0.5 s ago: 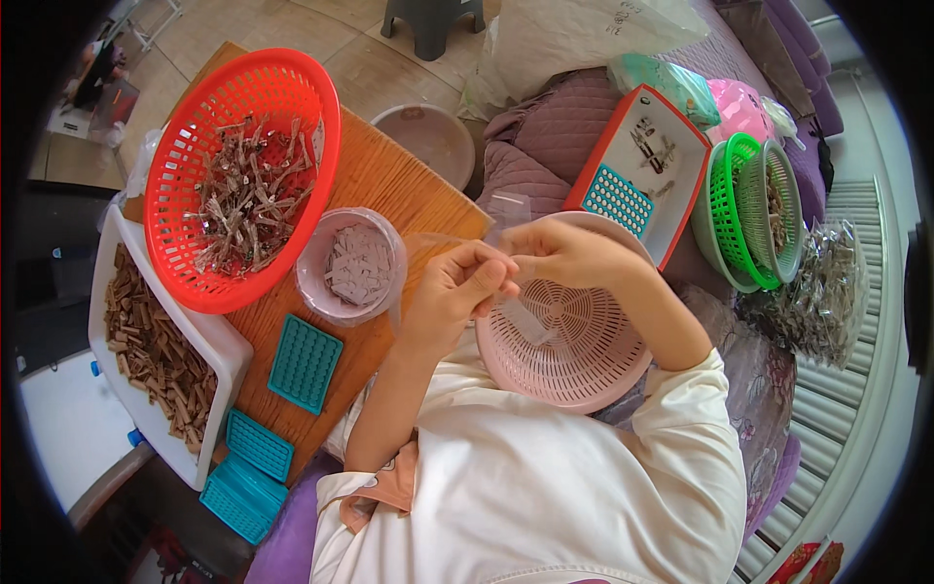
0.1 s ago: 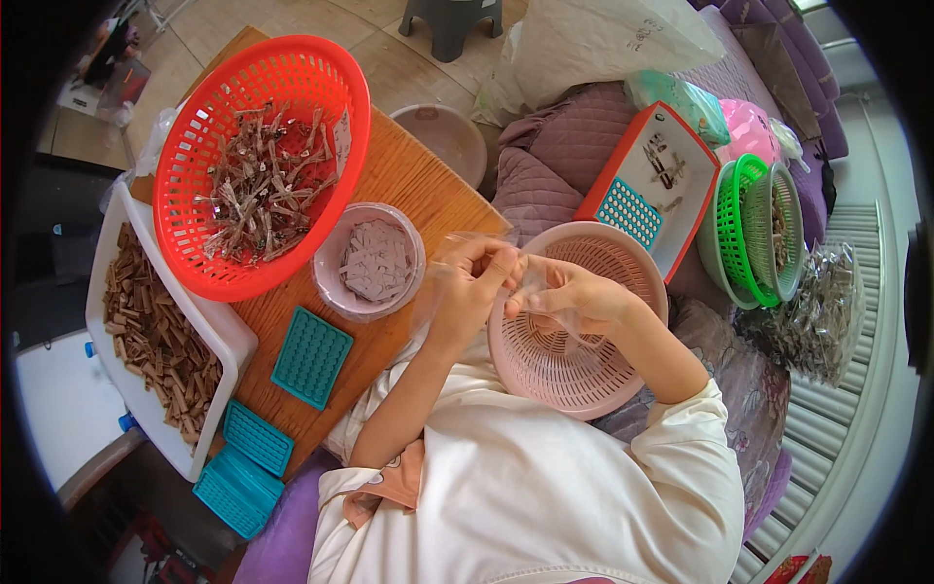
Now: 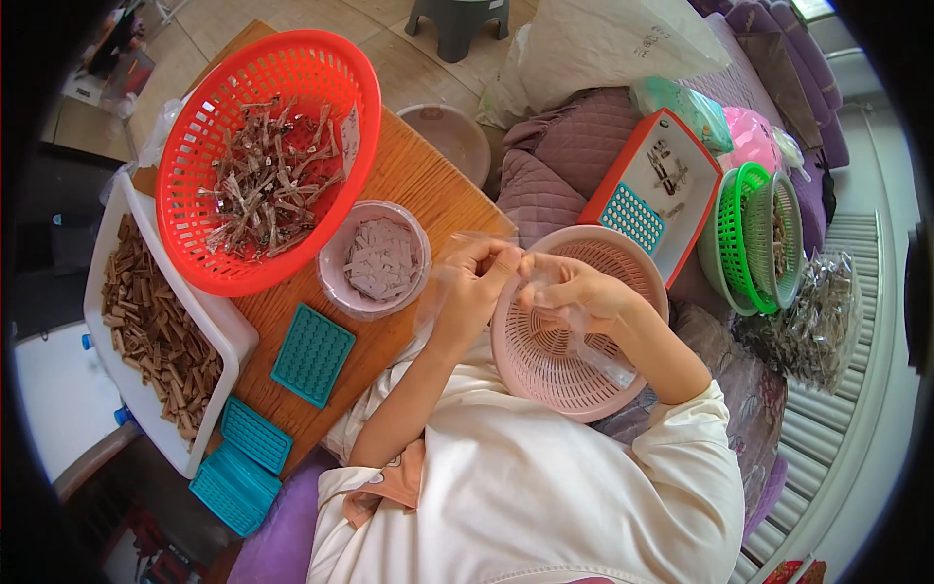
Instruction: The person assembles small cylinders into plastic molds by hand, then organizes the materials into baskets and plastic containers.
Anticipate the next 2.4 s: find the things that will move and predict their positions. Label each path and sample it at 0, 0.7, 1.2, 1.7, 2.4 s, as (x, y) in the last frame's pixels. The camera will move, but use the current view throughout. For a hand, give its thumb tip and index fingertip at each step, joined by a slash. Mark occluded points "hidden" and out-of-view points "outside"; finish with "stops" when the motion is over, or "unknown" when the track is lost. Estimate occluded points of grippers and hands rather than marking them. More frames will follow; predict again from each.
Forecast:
long clear plastic strip: (534, 283) (562, 177) (514, 72) (459, 113) (450, 134)
left hand: (514, 249)/(517, 256) (533, 250)/(537, 226) (482, 106)/(492, 77) (435, 103)/(438, 101) (429, 118)/(441, 91)
right hand: (540, 293)/(528, 278) (527, 35)/(530, 36) (525, 72)/(528, 63) (484, 124)/(473, 106) (483, 131)/(476, 118)

